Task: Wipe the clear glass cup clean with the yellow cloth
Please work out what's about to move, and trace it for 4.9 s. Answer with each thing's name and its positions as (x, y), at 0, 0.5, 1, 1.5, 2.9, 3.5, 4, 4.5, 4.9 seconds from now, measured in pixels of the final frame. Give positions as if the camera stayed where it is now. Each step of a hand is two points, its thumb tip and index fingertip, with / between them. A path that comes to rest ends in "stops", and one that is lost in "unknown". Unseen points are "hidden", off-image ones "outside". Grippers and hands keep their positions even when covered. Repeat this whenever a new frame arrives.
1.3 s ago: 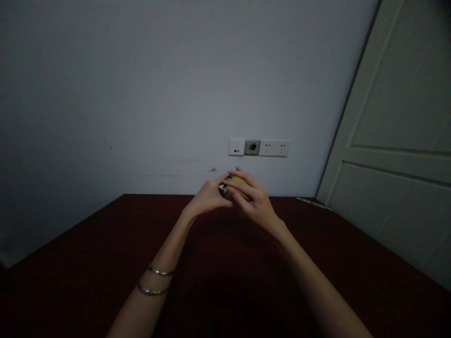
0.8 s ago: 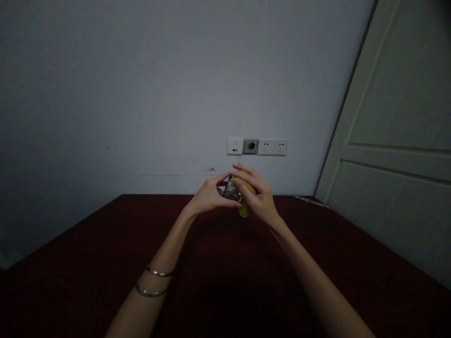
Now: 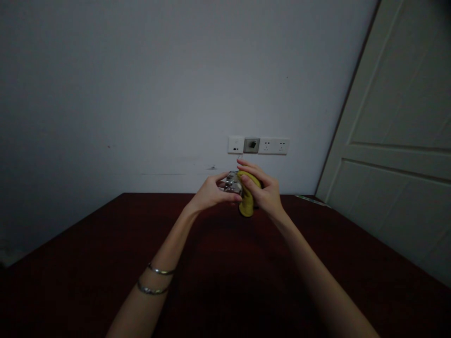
yellow cloth: (247, 195) (240, 185) (241, 183) (247, 190) (247, 189) (246, 192) (243, 185) (242, 185) (247, 196)
left hand: (242, 200)/(240, 177) (237, 198)/(237, 173) (239, 199)/(237, 173) (243, 198)/(241, 181) (236, 211)/(237, 175) (240, 209)/(239, 171) (241, 208)/(240, 174) (239, 206)/(240, 181) (243, 210)/(240, 175)
right hand: (241, 178)/(236, 169) (231, 188)/(223, 179) (234, 189)/(225, 180) (240, 194)/(236, 166) (229, 190)/(239, 164) (241, 182)/(232, 179) (236, 188)/(228, 184) (233, 191)/(225, 187) (242, 177)/(234, 173)

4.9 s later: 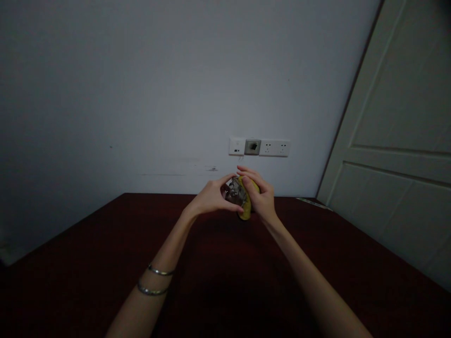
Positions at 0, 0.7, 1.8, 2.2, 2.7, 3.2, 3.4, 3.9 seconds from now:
clear glass cup: (235, 192) (233, 190) (239, 187) (233, 188) (233, 193) (237, 195) (226, 185) (233, 196)
yellow cloth: (247, 198) (246, 199) (250, 191) (246, 192) (247, 196) (250, 203) (237, 189) (249, 196)
left hand: (243, 212)/(241, 177) (242, 211)/(242, 181) (233, 211)/(227, 172) (237, 215)/(238, 180) (241, 213)/(240, 179) (242, 218)/(243, 181) (238, 207)/(241, 190) (241, 213)/(242, 185)
right hand: (242, 179)/(235, 175) (245, 179)/(237, 174) (233, 197)/(243, 165) (230, 195)/(237, 168) (241, 187)/(233, 177) (243, 177)/(235, 177) (229, 197)/(220, 193) (235, 188)/(227, 187)

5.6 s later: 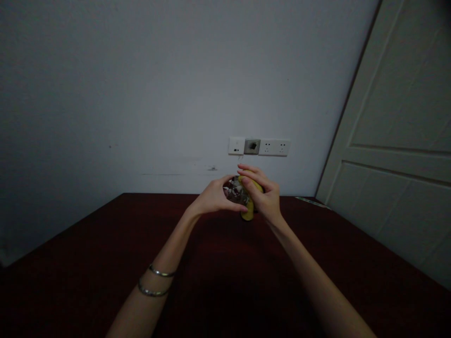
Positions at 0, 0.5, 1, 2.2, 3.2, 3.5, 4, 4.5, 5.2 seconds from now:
clear glass cup: (235, 191) (236, 190) (232, 185) (236, 185) (236, 193) (235, 193) (236, 191) (230, 187) (226, 181)
yellow cloth: (250, 198) (249, 198) (247, 190) (249, 189) (251, 201) (251, 198) (251, 198) (246, 191) (237, 185)
left hand: (246, 210)/(244, 181) (245, 211)/(243, 185) (243, 201)/(241, 189) (239, 209)/(239, 177) (241, 214)/(243, 176) (239, 208)/(244, 177) (241, 210)/(241, 175) (239, 206)/(241, 179) (238, 198)/(240, 179)
right hand: (243, 180)/(237, 174) (246, 177)/(240, 172) (230, 216)/(239, 163) (232, 188)/(242, 160) (242, 178)/(234, 173) (242, 182)/(234, 178) (247, 178)/(241, 171) (239, 187)/(231, 179) (231, 195)/(220, 188)

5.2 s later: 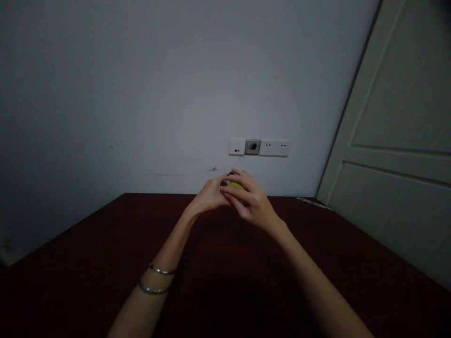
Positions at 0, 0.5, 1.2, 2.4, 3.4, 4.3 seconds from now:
clear glass cup: (226, 182) (228, 189) (235, 188) (240, 183) (234, 193) (238, 189)
yellow cloth: (237, 186) (244, 191) (249, 197) (252, 188) (246, 201) (250, 197)
left hand: (237, 199)/(240, 180) (242, 206)/(242, 186) (244, 205)/(242, 186) (234, 210)/(237, 174) (241, 213)/(243, 179) (247, 208)/(243, 177)
right hand: (231, 196)/(220, 189) (239, 189)/(229, 181) (243, 181)/(234, 173) (237, 195)/(244, 160) (245, 180)/(235, 178) (253, 171)/(243, 166)

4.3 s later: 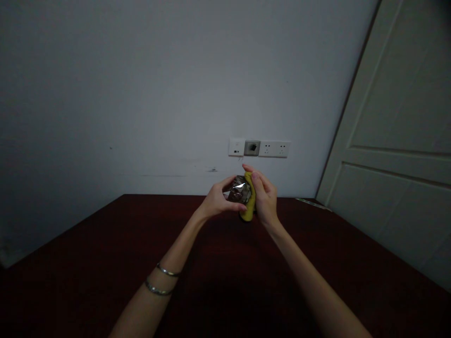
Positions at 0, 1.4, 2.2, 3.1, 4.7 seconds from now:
clear glass cup: (238, 191) hidden (215, 180) (232, 199) (219, 182)
yellow cloth: (250, 199) (218, 195) (221, 192) (239, 188) (226, 186)
left hand: (247, 209)/(243, 179) (215, 175)/(232, 174) (205, 170)/(219, 175) (227, 180)/(242, 203) (210, 176)/(224, 181)
right hand: (254, 173)/(243, 167) (224, 214)/(214, 178) (241, 205)/(214, 183) (251, 198)/(232, 182) (218, 206)/(205, 198)

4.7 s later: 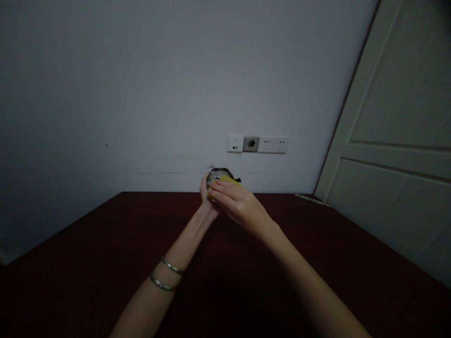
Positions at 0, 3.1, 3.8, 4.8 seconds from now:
clear glass cup: (219, 178) (222, 179) (230, 187) (239, 191)
yellow cloth: (227, 182) (224, 184) (251, 191) (252, 195)
left hand: (210, 172)/(224, 178) (214, 171)/(229, 175) (236, 195)/(233, 178) (246, 204)/(234, 181)
right hand: (218, 203)/(206, 194) (225, 196)/(214, 180) (252, 178)/(253, 172) (253, 179)/(242, 179)

